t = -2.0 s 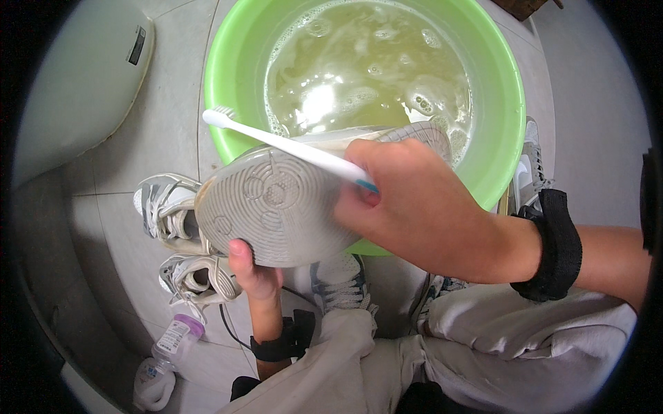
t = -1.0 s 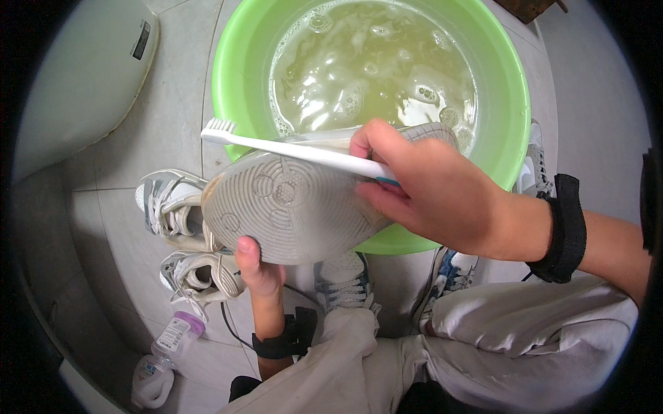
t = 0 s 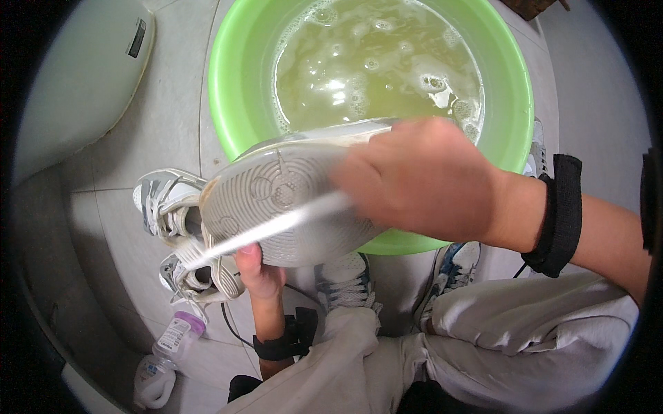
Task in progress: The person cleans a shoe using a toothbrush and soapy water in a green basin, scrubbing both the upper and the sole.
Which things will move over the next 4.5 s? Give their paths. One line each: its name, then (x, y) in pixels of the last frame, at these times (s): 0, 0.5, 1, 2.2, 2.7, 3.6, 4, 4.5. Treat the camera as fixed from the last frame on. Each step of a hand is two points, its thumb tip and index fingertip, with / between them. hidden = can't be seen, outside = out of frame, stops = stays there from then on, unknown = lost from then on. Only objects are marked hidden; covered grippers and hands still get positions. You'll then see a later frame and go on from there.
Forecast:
white toothbrush: (280, 224) (270, 183) (297, 88) (313, 128) (321, 119) (375, 40) (392, 40) (437, 164)
right hand: (371, 189)/(377, 179) (366, 179)/(371, 166) (366, 125)/(381, 113) (375, 180)/(377, 140) (370, 176)/(374, 146) (397, 83)/(390, 78) (419, 83)/(424, 96) (483, 179)/(480, 171)

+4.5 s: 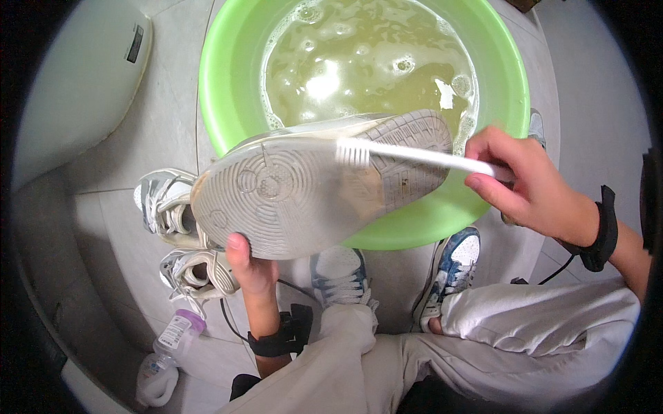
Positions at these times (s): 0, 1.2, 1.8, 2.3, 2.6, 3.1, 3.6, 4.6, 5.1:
white toothbrush: (427, 156) (437, 153) (423, 189) (423, 167) (424, 176) (427, 170) (432, 177) (466, 188) (466, 162)
right hand: (475, 171)/(472, 162) (488, 186)/(469, 165) (484, 191)/(462, 168) (482, 181)/(458, 159) (486, 178)/(462, 156) (485, 184)/(457, 162) (491, 183)/(462, 164) (506, 185)/(517, 182) (508, 178)/(512, 175)

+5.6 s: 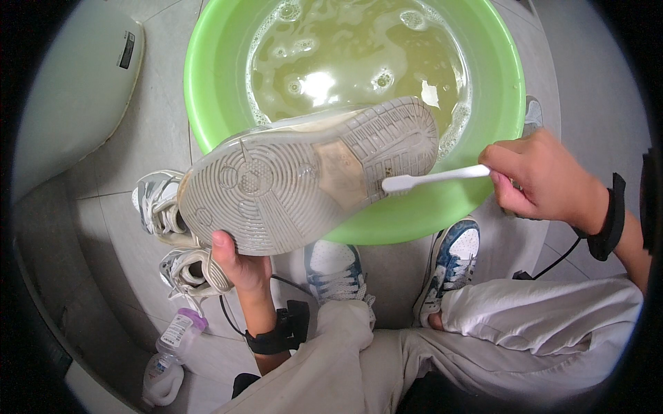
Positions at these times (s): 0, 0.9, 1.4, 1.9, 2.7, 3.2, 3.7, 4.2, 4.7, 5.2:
white toothbrush: (456, 174) (456, 167) (459, 156) (457, 170) (451, 167) (454, 156) (454, 166) (457, 160) (455, 152) (454, 164)
right hand: (502, 172)/(504, 169) (501, 169)/(505, 164) (503, 159)/(501, 151) (500, 169)/(496, 158) (495, 168)/(486, 156) (495, 161)/(486, 149) (496, 164)/(485, 151) (499, 162)/(487, 146) stops

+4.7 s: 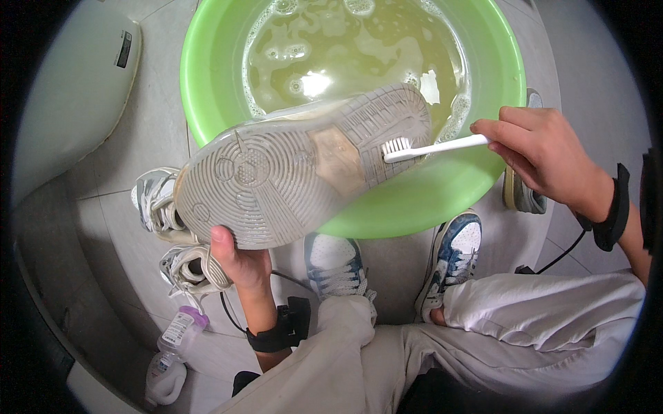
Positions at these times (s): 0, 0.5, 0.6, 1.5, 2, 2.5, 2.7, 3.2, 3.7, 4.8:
white toothbrush: (455, 144) (454, 156) (455, 153) (453, 153) (450, 143) (443, 156) (430, 147) (418, 164) (430, 157) (414, 158)
right hand: (499, 149)/(489, 133) (501, 153)/(489, 135) (499, 154)/(487, 138) (499, 153)/(486, 136) (500, 146)/(484, 132) (489, 161)/(474, 154) (476, 165)/(463, 165) (474, 167)/(447, 160) (482, 161)/(463, 164) (469, 177)/(448, 158)

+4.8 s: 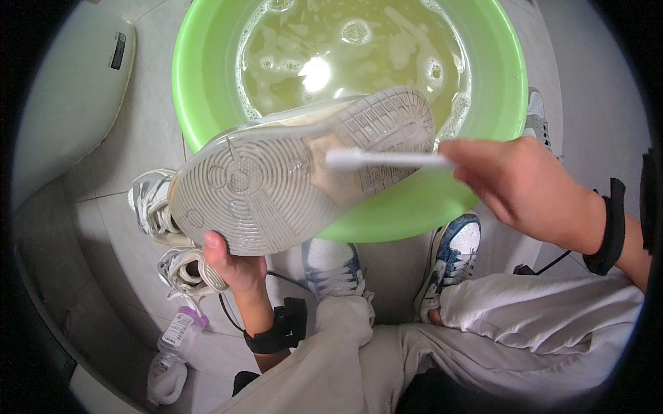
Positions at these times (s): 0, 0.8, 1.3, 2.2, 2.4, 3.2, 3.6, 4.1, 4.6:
white toothbrush: (412, 159) (422, 148) (423, 136) (415, 151) (396, 198) (396, 181) (385, 210) (377, 185) (278, 196)
right hand: (469, 180)/(448, 160) (467, 172)/(467, 164) (466, 165)/(464, 152) (464, 177)/(455, 167) (454, 197)/(443, 185) (449, 211)/(444, 194) (444, 220)/(436, 200) (442, 195)/(428, 175) (338, 243)/(326, 246)

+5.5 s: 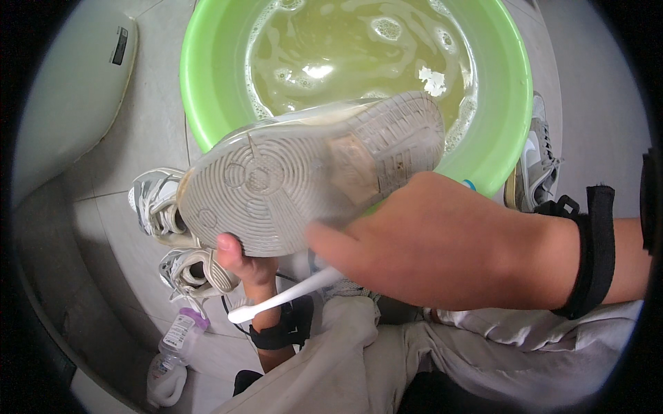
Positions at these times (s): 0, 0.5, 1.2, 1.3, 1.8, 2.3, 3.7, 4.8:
white toothbrush: (314, 283) (319, 282) (329, 284) (327, 282) (292, 284) (299, 179) (380, 205) (375, 222)
right hand: (367, 257)/(362, 244) (366, 259)/(360, 245) (386, 258)/(337, 231) (388, 257)/(340, 233) (358, 293)/(328, 246) (331, 249)/(338, 238) (439, 226)/(437, 208) (426, 231)/(423, 218)

